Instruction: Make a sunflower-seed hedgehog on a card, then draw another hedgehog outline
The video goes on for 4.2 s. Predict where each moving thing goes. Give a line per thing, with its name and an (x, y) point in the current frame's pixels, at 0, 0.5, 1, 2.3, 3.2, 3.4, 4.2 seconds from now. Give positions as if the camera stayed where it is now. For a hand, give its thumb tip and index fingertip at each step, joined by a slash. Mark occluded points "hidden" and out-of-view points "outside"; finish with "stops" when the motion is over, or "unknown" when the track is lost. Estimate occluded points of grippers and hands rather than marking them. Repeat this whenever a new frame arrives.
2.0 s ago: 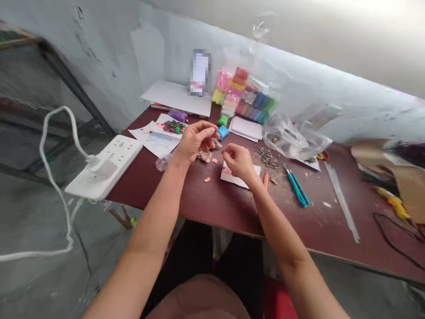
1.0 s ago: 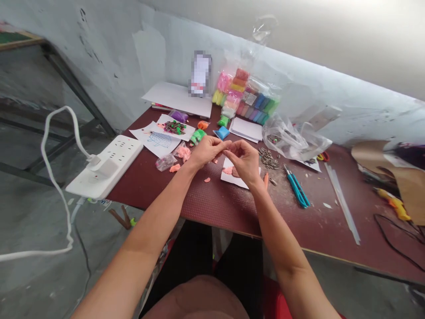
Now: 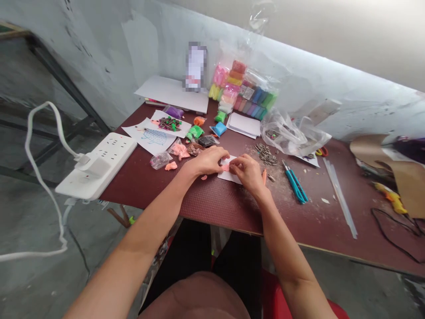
striped sunflower seed: hidden hidden hidden hidden (264, 152) (264, 153) (243, 160)
left hand: (221, 168)/(228, 160) (223, 168)/(228, 160) (222, 168)/(228, 160) (223, 168)/(227, 161) (228, 170)/(234, 160) (227, 171)/(233, 161) (230, 174)/(236, 161)
right hand: (232, 166)/(228, 167) (231, 166)/(227, 168) (231, 166)/(226, 168) (235, 167)/(227, 168) (264, 153)/(262, 154) (264, 153)/(262, 154) (244, 160)/(243, 162)

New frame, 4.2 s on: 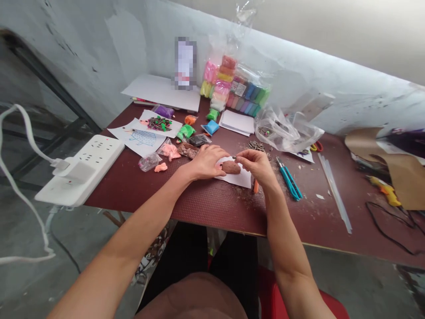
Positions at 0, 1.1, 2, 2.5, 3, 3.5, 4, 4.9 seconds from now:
striped sunflower seed: (234, 159) (225, 161) stops
striped sunflower seed: hidden hidden hidden hidden (256, 151) (239, 160) (229, 165) (224, 165)
right hand: (236, 159)/(235, 160) (229, 159)/(229, 163) (228, 159)/(227, 164) (257, 153)/(255, 156) (255, 152)/(254, 152) (242, 158)/(241, 161) (232, 164)/(229, 164) (227, 165)/(226, 169)

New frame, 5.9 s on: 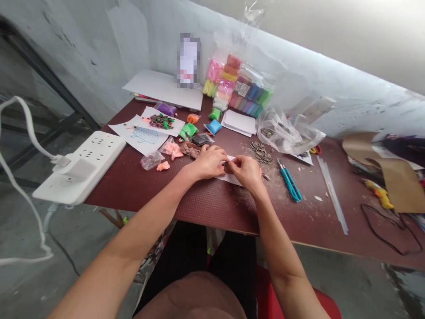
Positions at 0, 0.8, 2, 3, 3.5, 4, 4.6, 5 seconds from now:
striped sunflower seed: hidden (259, 152) (229, 168) stops
striped sunflower seed: hidden hidden hidden hidden (260, 151) (268, 144) (233, 172) (231, 172)
right hand: (230, 163)/(230, 167) (260, 154)/(258, 154) (229, 166)/(230, 170) (230, 166)/(231, 172) (260, 151)/(259, 152) (264, 146)/(261, 146) (234, 172)/(232, 174) (232, 170)/(234, 178)

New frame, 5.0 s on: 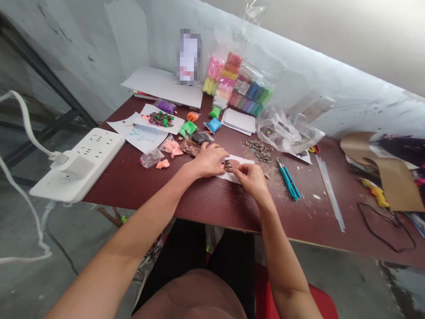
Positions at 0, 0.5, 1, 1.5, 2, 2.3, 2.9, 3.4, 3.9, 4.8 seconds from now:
striped sunflower seed: hidden hidden hidden hidden (247, 142) (250, 143) (236, 160) (232, 160) stops

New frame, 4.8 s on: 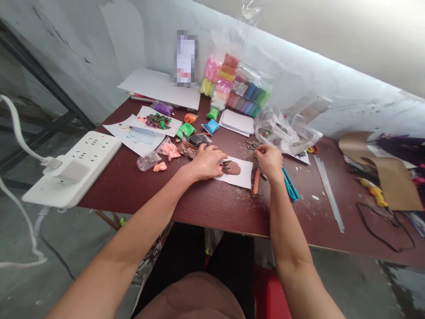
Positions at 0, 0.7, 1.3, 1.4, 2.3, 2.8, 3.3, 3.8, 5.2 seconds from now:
striped sunflower seed: (256, 151) (246, 158) (236, 165) (234, 165) (229, 166) (229, 165) (228, 166) (228, 166) hidden
striped sunflower seed: hidden hidden hidden hidden hidden hidden hidden (258, 148) (234, 167)

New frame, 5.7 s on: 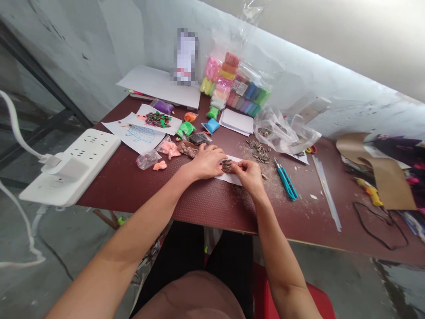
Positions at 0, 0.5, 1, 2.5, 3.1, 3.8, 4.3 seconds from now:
striped sunflower seed: hidden hidden hidden (254, 149) (236, 168) (232, 168) (232, 168)
right hand: (231, 164)/(231, 170) (231, 163)/(232, 171) (231, 165)/(230, 169) (256, 153)/(252, 149) (236, 168)/(235, 171) (232, 167)/(233, 173) (233, 167)/(232, 172)

